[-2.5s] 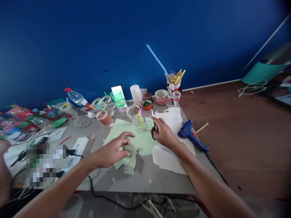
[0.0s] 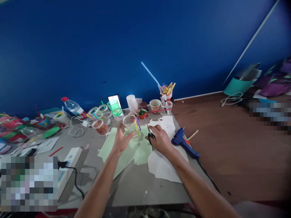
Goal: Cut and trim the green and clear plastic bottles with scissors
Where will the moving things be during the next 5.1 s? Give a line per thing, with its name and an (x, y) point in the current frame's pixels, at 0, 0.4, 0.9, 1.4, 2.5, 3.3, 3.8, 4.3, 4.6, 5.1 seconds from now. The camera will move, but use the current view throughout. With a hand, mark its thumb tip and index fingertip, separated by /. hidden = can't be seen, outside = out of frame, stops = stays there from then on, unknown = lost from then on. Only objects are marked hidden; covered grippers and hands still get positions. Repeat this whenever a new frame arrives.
black-handled scissors: (149, 132) (154, 134) (146, 137) (146, 137) (146, 137) (146, 137) (147, 134) (148, 135) (148, 135) (148, 129)
clear cut plastic bottle: (132, 127) (127, 124) (136, 131) (142, 135) (127, 130) stops
yellow and purple straws: (138, 125) (135, 125) (143, 132) (150, 137) (152, 163) hidden hidden hidden hidden hidden
left hand: (134, 131)/(127, 120) (134, 127)/(129, 120) (139, 133)/(136, 127) (145, 138)/(139, 129) (121, 127)/(129, 127) (123, 128)/(133, 126) (128, 129)/(130, 124) (124, 127)/(128, 124) (125, 127)/(132, 127) (124, 127)/(134, 127)
right hand: (149, 136)/(148, 127) (154, 137)/(150, 134) (148, 131)/(147, 126) (145, 133)/(146, 126) (171, 154)/(140, 145) (142, 141)/(140, 135) (151, 136)/(150, 133) (154, 142)/(155, 139) (155, 142)/(155, 140) (155, 136)/(154, 132)

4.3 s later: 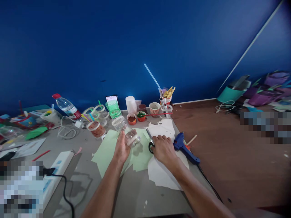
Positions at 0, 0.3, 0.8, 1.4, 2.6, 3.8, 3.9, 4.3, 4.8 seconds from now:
black-handled scissors: (151, 140) (151, 140) (153, 133) (142, 145) (161, 136) (151, 133) (146, 140) (136, 147) (134, 148)
clear cut plastic bottle: (126, 131) (127, 132) (128, 132) (130, 136) (148, 134) (127, 133) (125, 131) (117, 128) (115, 129)
strip of whitish tape: (133, 139) (134, 140) (133, 140) (134, 149) hidden (131, 144) (128, 143) (123, 140) hidden
left hand: (124, 129)/(127, 127) (124, 130)/(132, 129) (124, 130)/(134, 130) (122, 135)/(137, 132) (125, 123)/(121, 118) (124, 134)/(129, 130) (120, 133)/(125, 128) (113, 132)/(119, 126) (110, 130)/(117, 125)
right hand: (153, 146)/(154, 143) (155, 146)/(155, 144) (155, 140)/(154, 136) (144, 147)/(143, 145) (148, 141)/(147, 128) (156, 139)/(144, 139) (157, 146)/(143, 148) (150, 158)/(139, 161) (147, 157)/(140, 160)

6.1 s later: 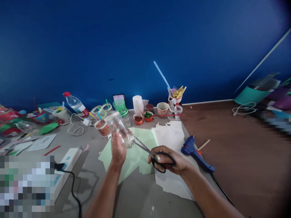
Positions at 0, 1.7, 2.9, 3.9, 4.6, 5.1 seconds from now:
black-handled scissors: (151, 154) (146, 157) (161, 141) hidden (158, 137) (155, 141)
clear cut plastic bottle: (120, 129) (122, 130) (135, 132) (138, 133) (138, 134) (146, 138)
left hand: (116, 131)/(121, 124) (120, 131)/(126, 129) (130, 133)/(132, 130) (133, 134)/(134, 130) (133, 134)/(134, 130) (139, 137)/(140, 133)
right hand: (157, 158)/(150, 163) (142, 169)/(148, 169) (160, 150)/(163, 130) unknown

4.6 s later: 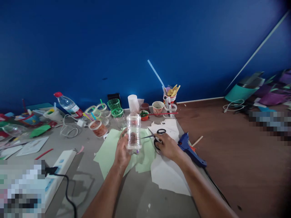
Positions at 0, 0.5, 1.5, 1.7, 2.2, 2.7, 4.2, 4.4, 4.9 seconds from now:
clear cut plastic bottle: (134, 133) (141, 137) (160, 135) (160, 136) (159, 135) hidden (157, 137) (161, 141) (174, 138)
strip of whitish tape: (134, 147) hidden hidden hidden hidden (148, 143) (143, 145) (144, 145) (149, 141)
left hand: (128, 134)/(129, 130) (134, 136)/(136, 133) (137, 142)/(139, 140) (149, 149)/(150, 145) (149, 151)/(154, 151) (145, 146)/(147, 148) (140, 138)/(137, 141) (140, 138)/(136, 142) (132, 134)/(139, 139)
right hand: (158, 142)/(154, 135) (148, 141)/(141, 137) (155, 134)/(159, 132) stops

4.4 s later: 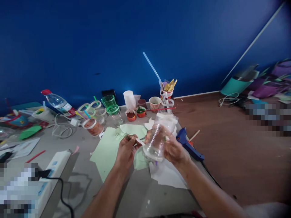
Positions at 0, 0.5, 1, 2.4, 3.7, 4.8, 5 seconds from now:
clear cut plastic bottle: (159, 138) (172, 134) (167, 139) (155, 129) (165, 130) (163, 129) (165, 130)
strip of whitish tape: (141, 143) (146, 138) (153, 149) (146, 146) (139, 142) (146, 147) (146, 147)
left hand: (137, 136)/(133, 140) (128, 131)/(136, 136) (130, 139)/(141, 137) (147, 146)/(144, 149) (128, 144)/(128, 145) (135, 148)/(133, 149) (130, 147)/(129, 147)
right hand: (165, 137)/(155, 128) (185, 133)/(161, 120) (181, 137)/(158, 129) (151, 134)/(152, 124) (170, 140)/(157, 127) (160, 130)/(158, 120) (164, 131)/(159, 121)

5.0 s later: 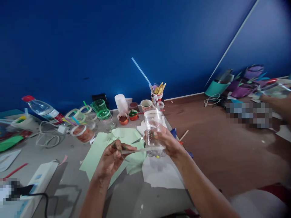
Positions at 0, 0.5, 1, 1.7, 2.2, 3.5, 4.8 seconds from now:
clear cut plastic bottle: (155, 133) (162, 136) (158, 133) (154, 129) (151, 128) (143, 134) (121, 133)
strip of whitish tape: (136, 151) (136, 155) (90, 158) (130, 152) (142, 177) (171, 188) (171, 188)
left hand: (121, 152)/(120, 153) (116, 149)/(117, 150) (94, 136)/(96, 142) (125, 141)/(125, 140) (141, 159)/(137, 152) (132, 149)/(126, 139) (116, 138)/(125, 132)
right hand: (153, 134)/(149, 124) (170, 142)/(152, 123) unknown

